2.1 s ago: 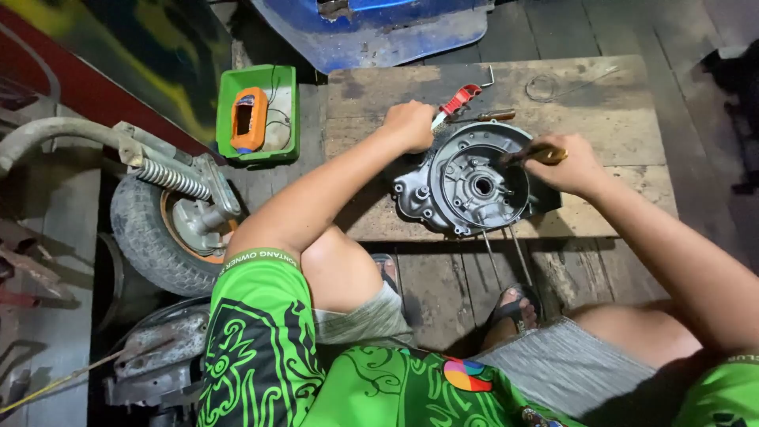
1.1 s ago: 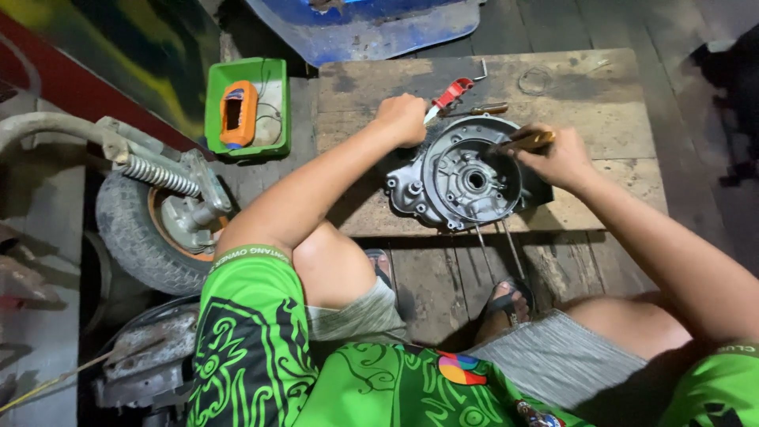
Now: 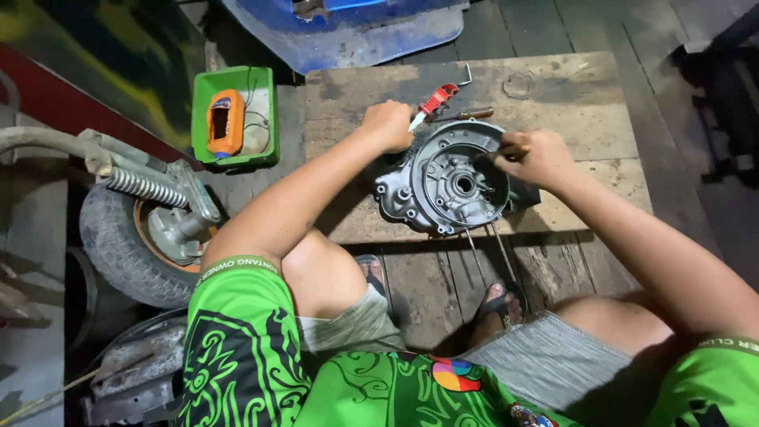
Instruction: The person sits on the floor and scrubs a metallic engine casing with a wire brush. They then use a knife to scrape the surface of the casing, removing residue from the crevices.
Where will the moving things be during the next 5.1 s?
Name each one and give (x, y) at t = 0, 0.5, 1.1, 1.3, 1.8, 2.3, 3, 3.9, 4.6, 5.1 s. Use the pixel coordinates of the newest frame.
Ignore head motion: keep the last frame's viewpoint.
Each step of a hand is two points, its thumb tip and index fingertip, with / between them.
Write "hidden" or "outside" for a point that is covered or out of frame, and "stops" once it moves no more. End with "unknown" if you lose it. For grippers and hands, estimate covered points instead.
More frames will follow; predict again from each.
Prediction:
wooden-handled paintbrush: (509, 153) (512, 144) (513, 150) (516, 152) (494, 172) (498, 159) (548, 156) (575, 143) stops
red-handled wire brush: (427, 108) (426, 109) (424, 110) (424, 111) (425, 112) (424, 111) (469, 117) (522, 165) (526, 166) (517, 166)
left hand: (411, 138)/(405, 130) (412, 136)/(407, 128) (411, 137)/(405, 125) (411, 138)/(405, 128) (409, 134)/(406, 127) (408, 137)/(406, 129) (440, 122)/(451, 123) (413, 139)/(413, 128) (409, 139)/(406, 132) (420, 161)/(403, 134)
right hand: (494, 165)/(503, 151) (501, 153)/(508, 149) (502, 171)/(515, 172) (499, 168)/(510, 172) (483, 197)/(487, 192) (485, 155)/(488, 156) (555, 177)/(552, 147) (538, 173)/(549, 169) (542, 174)/(551, 171) (525, 176)/(536, 171)

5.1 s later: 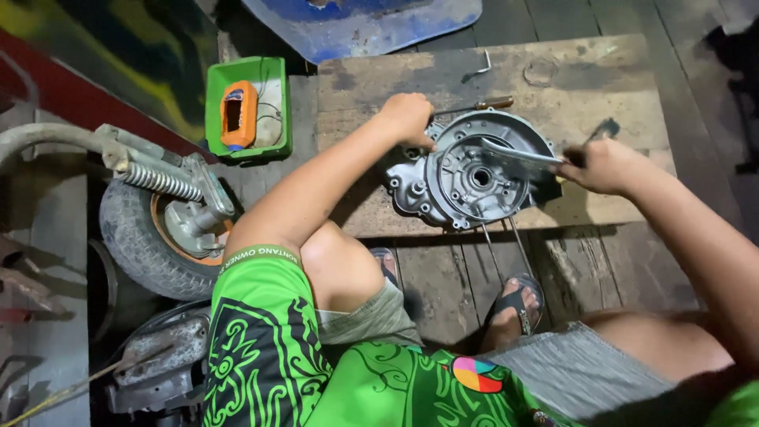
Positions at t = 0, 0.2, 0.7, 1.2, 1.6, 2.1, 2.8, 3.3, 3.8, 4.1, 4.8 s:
red-handled wire brush: (543, 159) (547, 158) (517, 140) (506, 159) (522, 150) (521, 149) (526, 147) (532, 150) (536, 149) (535, 153) (520, 150)
left hand: (439, 153)/(422, 124) (425, 167)/(419, 125) (423, 164)/(426, 117) (415, 169)/(424, 119) (419, 172)/(432, 112) (417, 171)/(427, 118) (416, 169)/(427, 115) (417, 168)/(428, 118) (416, 169)/(425, 119) (417, 169)/(426, 121) (415, 171)/(431, 112)
right hand: (552, 169)/(562, 164) (567, 166)/(559, 150) (532, 163)/(531, 146) (505, 177)/(514, 162) (515, 161)/(532, 147) (526, 167)/(530, 152) (537, 162)/(550, 158) (547, 156)/(558, 164) (547, 158)/(562, 160) (538, 162)/(556, 160) (530, 159)/(532, 157)

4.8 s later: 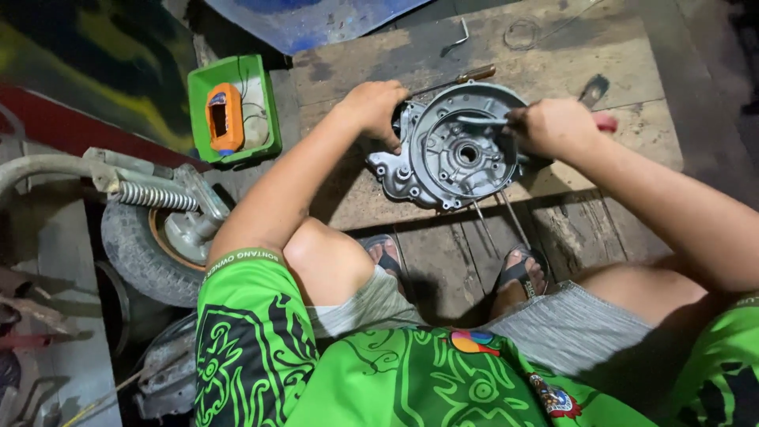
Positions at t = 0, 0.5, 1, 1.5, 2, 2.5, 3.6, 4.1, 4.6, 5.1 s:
red-handled wire brush: (504, 121) (509, 121) (516, 118) (503, 98) (507, 86) (471, 84) (449, 103) (442, 112) (450, 105) (438, 115)
left hand: (400, 156)/(409, 92) (402, 157)/(408, 95) (402, 156)/(409, 92) (427, 150)/(435, 109) (417, 169)/(436, 96) (415, 171)/(436, 94) (417, 169)/(435, 88) stops
right hand: (515, 129)/(518, 127) (517, 130)/(524, 129) (506, 121)/(542, 139) (519, 110)/(542, 118) (517, 93)/(522, 77) (504, 110)/(467, 87) (481, 83)/(451, 75) (468, 93)/(434, 87) (494, 98)/(458, 82) (467, 102)/(450, 102)

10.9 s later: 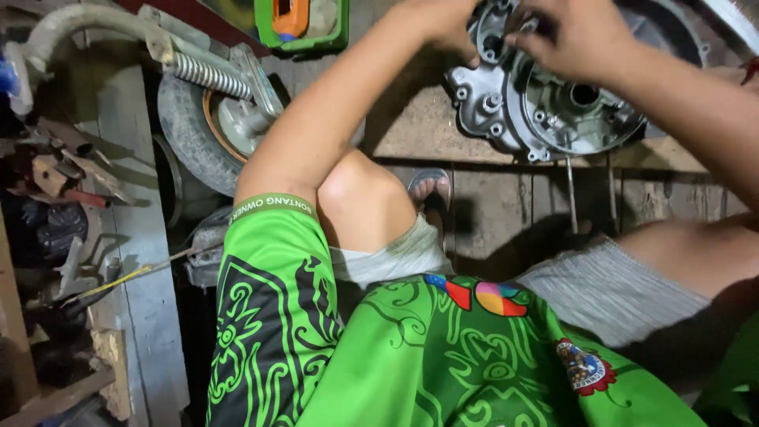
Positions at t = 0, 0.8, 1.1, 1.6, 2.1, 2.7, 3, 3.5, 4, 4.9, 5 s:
small dark scraping blade: (529, 26) (531, 6) (535, 16) (536, 19) (542, 10) (537, 12) (534, 8) (516, 20) (516, 23) hidden hidden
right hand: (511, 39)/(517, 20) (512, 28)/(522, 2) (528, 24)/(532, 9) (523, 28)/(532, 2) (529, 19)/outside (525, 23)/outside (521, 26)/outside (511, 32)/(526, 9) (516, 33)/(532, 17) (523, 41)/(527, 22) (521, 38)/(524, 21)

